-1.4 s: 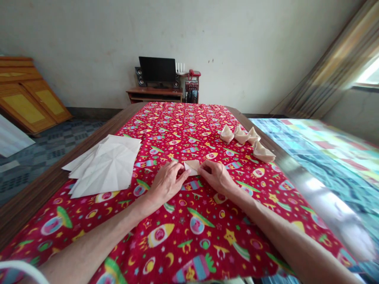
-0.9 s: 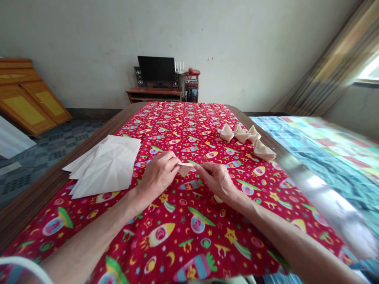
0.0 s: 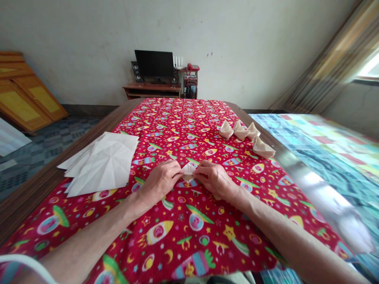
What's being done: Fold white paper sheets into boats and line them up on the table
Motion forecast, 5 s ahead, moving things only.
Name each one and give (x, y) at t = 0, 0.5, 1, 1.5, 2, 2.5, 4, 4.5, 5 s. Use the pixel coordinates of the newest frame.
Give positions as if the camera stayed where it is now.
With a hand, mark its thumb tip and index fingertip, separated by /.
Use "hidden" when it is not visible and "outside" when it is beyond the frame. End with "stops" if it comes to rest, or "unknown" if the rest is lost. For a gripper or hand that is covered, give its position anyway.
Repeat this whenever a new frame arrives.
white paper boat: (188, 171) (188, 174) (189, 173) (188, 174) (188, 175) (184, 177) (188, 165) (193, 166) (188, 162)
left hand: (183, 174)/(183, 176) (183, 171)/(180, 175) (185, 170)/(180, 175) (184, 173)/(175, 176) (181, 174)/(174, 175) (185, 169)/(180, 172) (170, 161)/(170, 164) (178, 174)/(196, 168) (174, 179)/(193, 169)
right hand: (196, 175)/(193, 177) (194, 171)/(194, 172) (191, 169)/(194, 173) (191, 171)/(193, 172) (193, 173)/(196, 172) (190, 176)/(192, 177) (204, 160)/(204, 165) (203, 163)/(203, 166) (196, 175)/(188, 168)

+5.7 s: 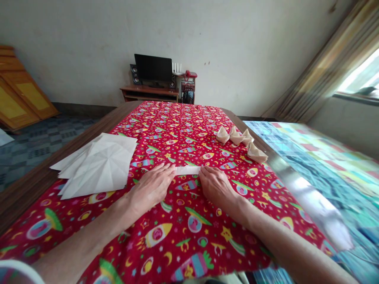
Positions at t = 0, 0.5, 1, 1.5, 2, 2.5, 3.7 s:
white paper boat: (188, 170) (186, 169) (179, 166) (184, 180) (186, 180) (184, 178) (258, 148)
left hand: (165, 181)/(177, 175) (172, 169)/(180, 160) (179, 168)/(178, 168) (181, 174)/(183, 168) (182, 178)/(187, 177) (186, 175)/(182, 183) (190, 179)/(190, 181)
right hand: (203, 179)/(199, 178) (200, 173)/(199, 169) (192, 179)/(192, 181) (188, 175)/(191, 184) (194, 177)/(198, 185) (187, 181)/(184, 180) (260, 143)/(260, 144)

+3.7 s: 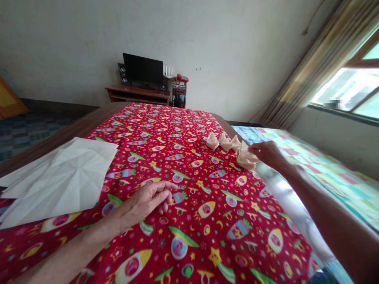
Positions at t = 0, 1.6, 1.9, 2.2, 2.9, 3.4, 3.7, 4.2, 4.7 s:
creased white paper sheet: (74, 172) (74, 172) (74, 172) (74, 172) (72, 173) (89, 175) (146, 181) (169, 182) (170, 185)
left hand: (175, 193)/(176, 193) (175, 194)/(177, 194) (163, 187)/(171, 187) (112, 187)/(115, 167) (87, 199)/(90, 188) (107, 200)/(104, 205) (163, 204)/(155, 208) (188, 208)/(184, 206) (152, 203)/(164, 192)
right hand: (249, 150)/(249, 151) (245, 150)/(246, 156) (202, 178)/(208, 185) (196, 180)/(202, 186) (196, 181)/(202, 187) (196, 181)/(203, 187) (197, 182)/(200, 186) (189, 199)/(185, 201) (195, 195)/(188, 193)

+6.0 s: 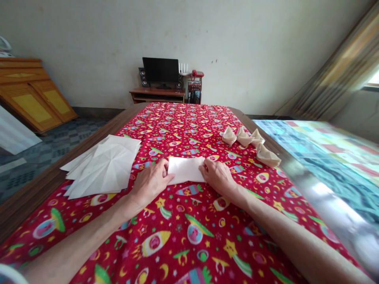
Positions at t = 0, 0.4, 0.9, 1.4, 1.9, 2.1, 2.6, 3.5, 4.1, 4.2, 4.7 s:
creased white paper sheet: (187, 170) (187, 169) (187, 169) (186, 169) (186, 169) (186, 171) (188, 171) (188, 172) (190, 181) (190, 183) (190, 174)
left hand: (172, 174)/(168, 168) (192, 187)/(198, 175) (191, 189)/(197, 176) (191, 191)/(198, 178) (191, 194)/(195, 177) (183, 197)/(190, 179) (173, 197)/(181, 182) (181, 188)/(183, 189) (172, 186)/(183, 186) (174, 189)/(184, 189) (179, 178)/(174, 185)
right hand: (203, 166)/(206, 168) (203, 166)/(205, 168) (203, 165)/(206, 167) (205, 165)/(206, 164) (195, 196)/(194, 175) (202, 195)/(197, 178) (198, 196)/(192, 185) (196, 187)/(194, 185) (205, 183)/(198, 182) (205, 185)/(200, 185) (204, 180)/(206, 187)

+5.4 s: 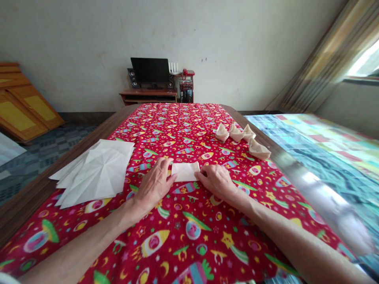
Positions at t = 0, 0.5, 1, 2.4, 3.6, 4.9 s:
left hand: (175, 173)/(175, 162) (186, 189)/(195, 177) (173, 193)/(183, 180) (174, 187)/(184, 173) (181, 180)/(176, 187) (183, 183)/(187, 178)
right hand: (198, 172)/(203, 178) (199, 173)/(201, 173) (199, 190)/(195, 182) (194, 184)/(197, 188) (199, 197)/(196, 194) (201, 195)/(197, 194)

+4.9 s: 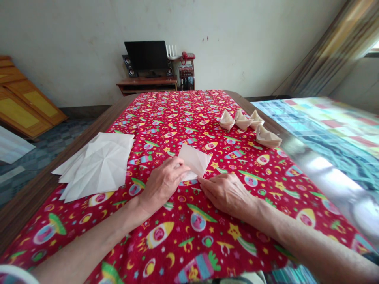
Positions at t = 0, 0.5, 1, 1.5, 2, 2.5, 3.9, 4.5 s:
creased white paper sheet: (193, 163) (192, 163) (191, 163) (190, 164) (192, 162) (193, 175) (189, 169) (187, 168)
left hand: (186, 174)/(190, 170) (184, 185)/(196, 178) (166, 189)/(185, 181) (155, 191)/(172, 184) (183, 184)/(193, 179) (177, 177)/(189, 174) (179, 191)/(194, 182) (179, 195)/(194, 185)
right hand: (205, 187)/(201, 185) (205, 186)/(198, 181) (205, 186)/(201, 185) (204, 185)/(200, 183) (214, 172)/(202, 164) (203, 192)/(198, 190) (198, 174)/(203, 177) (198, 175)/(196, 171)

